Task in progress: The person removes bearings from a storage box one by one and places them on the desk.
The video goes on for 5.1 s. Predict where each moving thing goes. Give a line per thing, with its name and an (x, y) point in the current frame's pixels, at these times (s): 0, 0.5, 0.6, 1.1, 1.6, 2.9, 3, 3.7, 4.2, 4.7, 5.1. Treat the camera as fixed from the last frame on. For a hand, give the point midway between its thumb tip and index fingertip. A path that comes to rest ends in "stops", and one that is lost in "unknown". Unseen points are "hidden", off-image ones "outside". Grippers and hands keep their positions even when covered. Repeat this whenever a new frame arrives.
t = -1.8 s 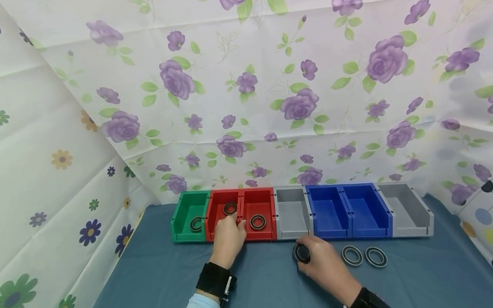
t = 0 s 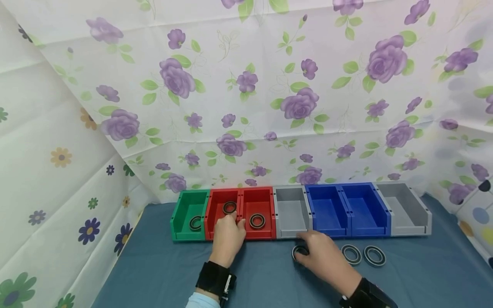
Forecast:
black and silver ball bearing: (257, 222) (257, 222) (257, 222) (257, 222) (257, 222) (257, 222) (257, 222) hidden hidden (262, 219) (258, 212)
left hand: (239, 214) (240, 215) (240, 215) (239, 215) (240, 216) (259, 206) (261, 207) (264, 218) (263, 220) (261, 217) (259, 207)
right hand: (291, 242) (299, 212) (301, 210) (305, 218) stops

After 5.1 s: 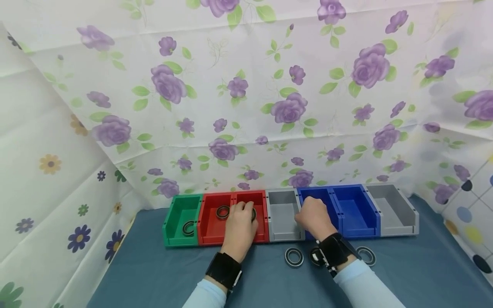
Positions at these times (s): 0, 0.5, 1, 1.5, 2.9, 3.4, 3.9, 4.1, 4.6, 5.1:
black and silver ball bearing: (250, 215) (252, 211) (253, 225) (261, 247) (271, 257) stops
left hand: (252, 210) (254, 205) (255, 220) (264, 240) (270, 255) (269, 257) (270, 252) (265, 236) (234, 210) (220, 205)

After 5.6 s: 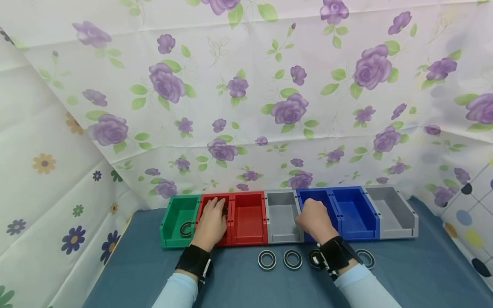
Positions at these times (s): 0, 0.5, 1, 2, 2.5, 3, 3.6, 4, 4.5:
black and silver ball bearing: (223, 212) (223, 213) hidden hidden (219, 223) (215, 207) (226, 215) (229, 224) (237, 245)
left hand: (222, 205) (225, 208) (225, 212) (224, 224) (221, 223) (219, 201) (230, 210) (233, 219) (241, 240)

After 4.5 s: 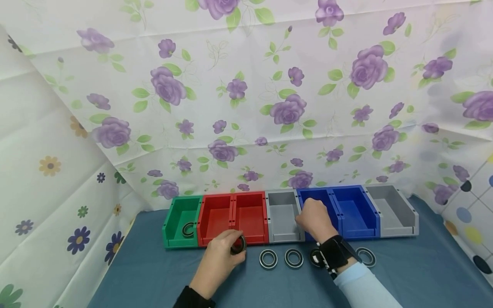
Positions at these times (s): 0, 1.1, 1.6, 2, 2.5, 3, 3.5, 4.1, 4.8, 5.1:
black and silver ball bearing: (238, 244) (245, 260) stops
left hand: (242, 240) (247, 259) (247, 258) (246, 258) (243, 244) (207, 213) (190, 210) (188, 215) (188, 218) (190, 221)

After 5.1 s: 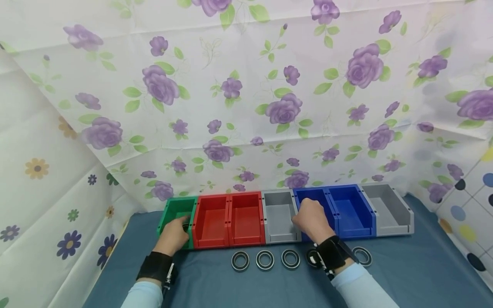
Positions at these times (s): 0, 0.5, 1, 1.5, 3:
black and silver ball bearing: (185, 228) (186, 227) (184, 225) (176, 223) (197, 241)
left hand: (185, 223) (187, 225) (186, 222) (180, 215) (202, 236)

